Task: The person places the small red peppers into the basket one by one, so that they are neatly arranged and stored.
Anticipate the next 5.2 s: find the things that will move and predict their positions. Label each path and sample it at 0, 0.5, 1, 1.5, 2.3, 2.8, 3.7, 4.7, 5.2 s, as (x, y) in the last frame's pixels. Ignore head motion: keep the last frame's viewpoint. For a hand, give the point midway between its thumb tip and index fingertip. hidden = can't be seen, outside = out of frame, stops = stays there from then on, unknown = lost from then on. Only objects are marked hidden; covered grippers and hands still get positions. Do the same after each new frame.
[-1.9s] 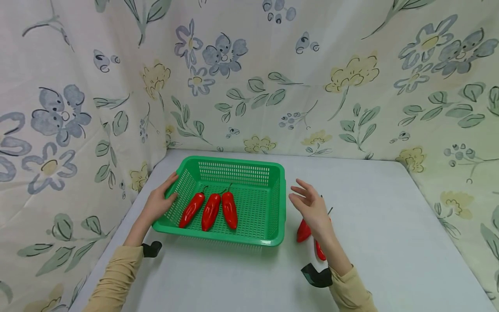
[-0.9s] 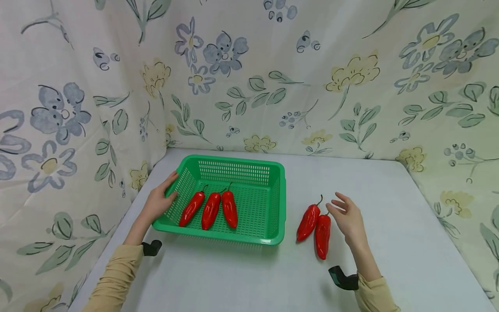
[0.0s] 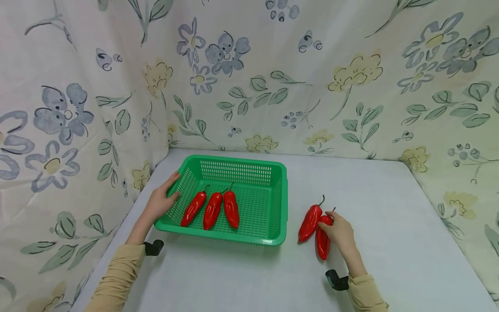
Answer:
small red pepper: (324, 237) (324, 237) (327, 235) (328, 230) (326, 216) (305, 215) (256, 211) (242, 214) (241, 215)
right hand: (325, 221) (326, 222) (330, 219) (332, 212) (334, 195) (312, 193) (263, 190) (243, 199) (244, 208)

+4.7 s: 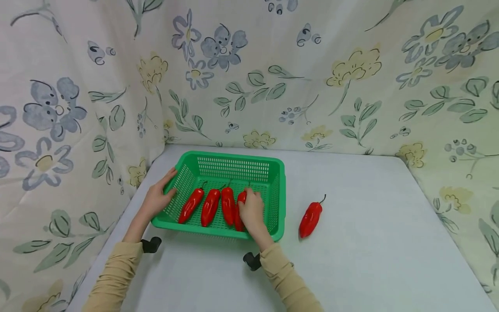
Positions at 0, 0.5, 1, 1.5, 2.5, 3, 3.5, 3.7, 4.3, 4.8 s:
right hand: (240, 196) (242, 205) (242, 202) (240, 198) (300, 180) (315, 189) (317, 204) stops

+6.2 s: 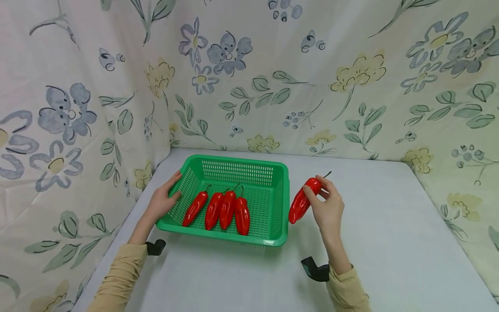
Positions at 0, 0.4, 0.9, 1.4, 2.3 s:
small red pepper: (303, 200) (283, 199) (263, 203) (257, 214) hidden
right hand: (313, 182) (291, 181) (267, 185) (256, 197) unknown

